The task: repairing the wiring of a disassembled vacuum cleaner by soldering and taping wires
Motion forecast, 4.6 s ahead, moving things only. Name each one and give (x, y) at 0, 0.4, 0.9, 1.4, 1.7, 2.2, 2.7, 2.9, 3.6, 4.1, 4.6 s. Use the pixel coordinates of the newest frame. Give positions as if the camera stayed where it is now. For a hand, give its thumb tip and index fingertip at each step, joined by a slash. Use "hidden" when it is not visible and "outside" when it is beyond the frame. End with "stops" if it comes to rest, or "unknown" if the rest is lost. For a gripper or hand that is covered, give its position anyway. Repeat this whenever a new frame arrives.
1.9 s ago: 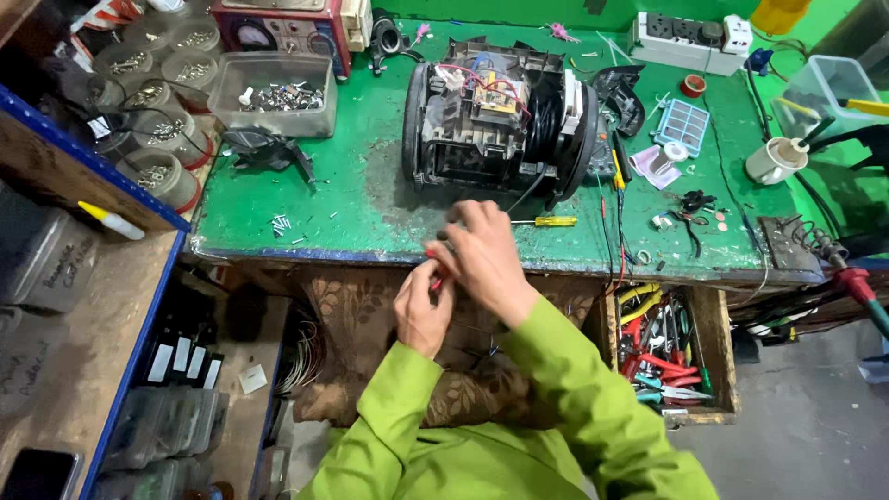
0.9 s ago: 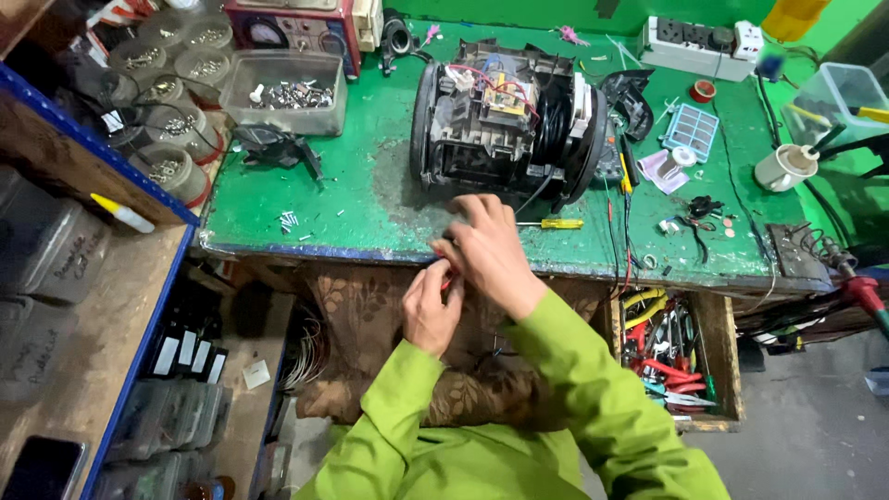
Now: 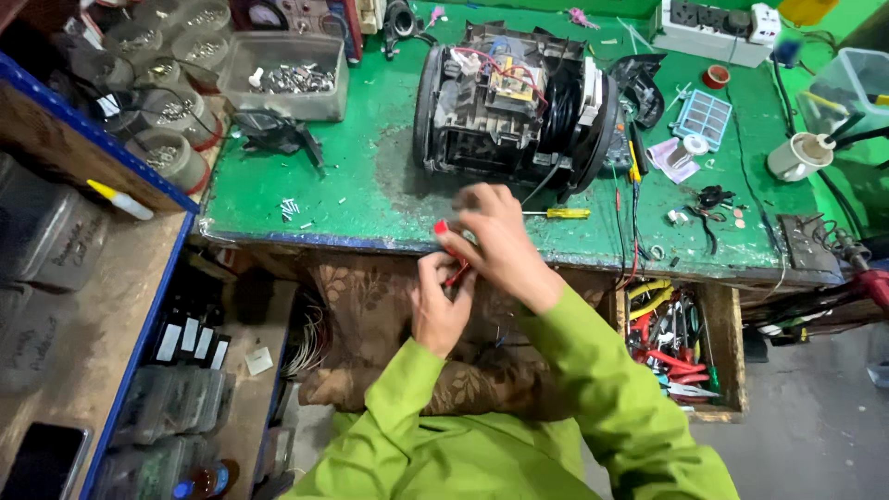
red electrical tape roll: (443, 229) (474, 263) (482, 275) (456, 239) (480, 274) (453, 247) (484, 269) (490, 273) (477, 265) stops
black vacuum power cord: (454, 275) (458, 259) (457, 266) (455, 266) (457, 264) (460, 269) (460, 264) (459, 264) (464, 257) stops
right hand: (442, 244)/(459, 238) (481, 266)/(484, 253) (484, 294)/(482, 284) (487, 261)/(489, 246) (480, 294)/(483, 280) (444, 222)/(466, 219) (481, 288)/(485, 279) (495, 296)/(492, 279) (485, 269)/(488, 256) (486, 282)/(490, 270) (487, 241)/(491, 237)

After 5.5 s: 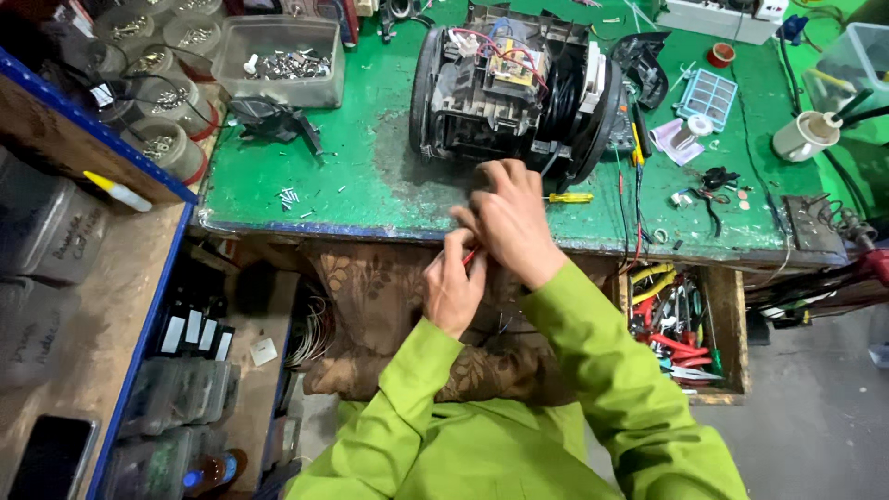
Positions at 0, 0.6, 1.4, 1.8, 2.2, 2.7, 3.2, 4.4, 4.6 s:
red electrical tape roll: (499, 260) (510, 268) (497, 253) (518, 261) (517, 260) (515, 258) (489, 236) (491, 245) (501, 249)
black vacuum power cord: (469, 257) (478, 238) (475, 246) (484, 245) (473, 250) (478, 241) (475, 248) (482, 236) (489, 242)
right hand: (457, 213)/(479, 210) (506, 286)/(505, 277) (501, 262)/(505, 253) (524, 288)/(521, 273) (481, 208)/(497, 205) (514, 284)/(515, 270) (484, 209)/(501, 206) (501, 222)/(512, 223) (495, 259)/(498, 255)

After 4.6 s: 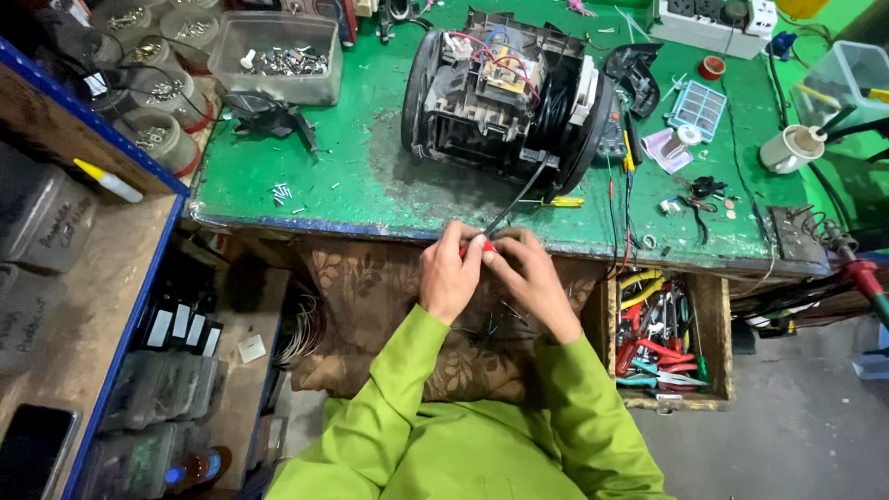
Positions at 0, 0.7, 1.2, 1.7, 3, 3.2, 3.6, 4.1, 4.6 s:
red electrical tape roll: (490, 247) (492, 250) (493, 252) (481, 217) (473, 209) (479, 220) (492, 245) (491, 232) (491, 244)
right hand: (483, 257)/(487, 253) (447, 208)/(469, 205) (495, 257)/(497, 262) (481, 237)/(486, 226) (474, 226)/(479, 217) (444, 206)/(467, 205) (495, 245)/(499, 235) (499, 253)/(499, 243) (500, 224)/(505, 222)

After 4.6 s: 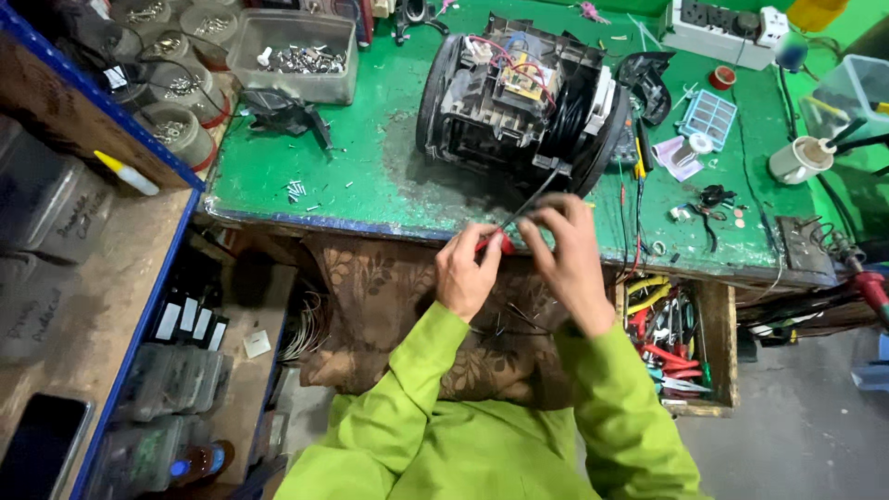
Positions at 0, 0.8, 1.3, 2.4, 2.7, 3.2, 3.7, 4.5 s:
red electrical tape roll: (506, 244) hidden hidden hidden hidden hidden hidden (738, 255)
black vacuum power cord: (485, 240) (486, 245) (500, 241) (528, 241) (533, 251) (533, 256) (523, 245) (541, 271)
left hand: (497, 237)/(496, 230) (505, 246)/(487, 230) (506, 238)/(508, 232) (531, 239)/(534, 239) (548, 227)/(545, 238) (555, 262)/(551, 251) (539, 239)/(556, 233) (486, 294)/(488, 271)
right hand: (515, 225)/(520, 224) (471, 206)/(498, 201) (499, 238)/(503, 227) (536, 256)/(540, 258) (580, 375)/(551, 351) (737, 235)/(742, 232) (737, 226)/(743, 226) (560, 343)/(556, 327)

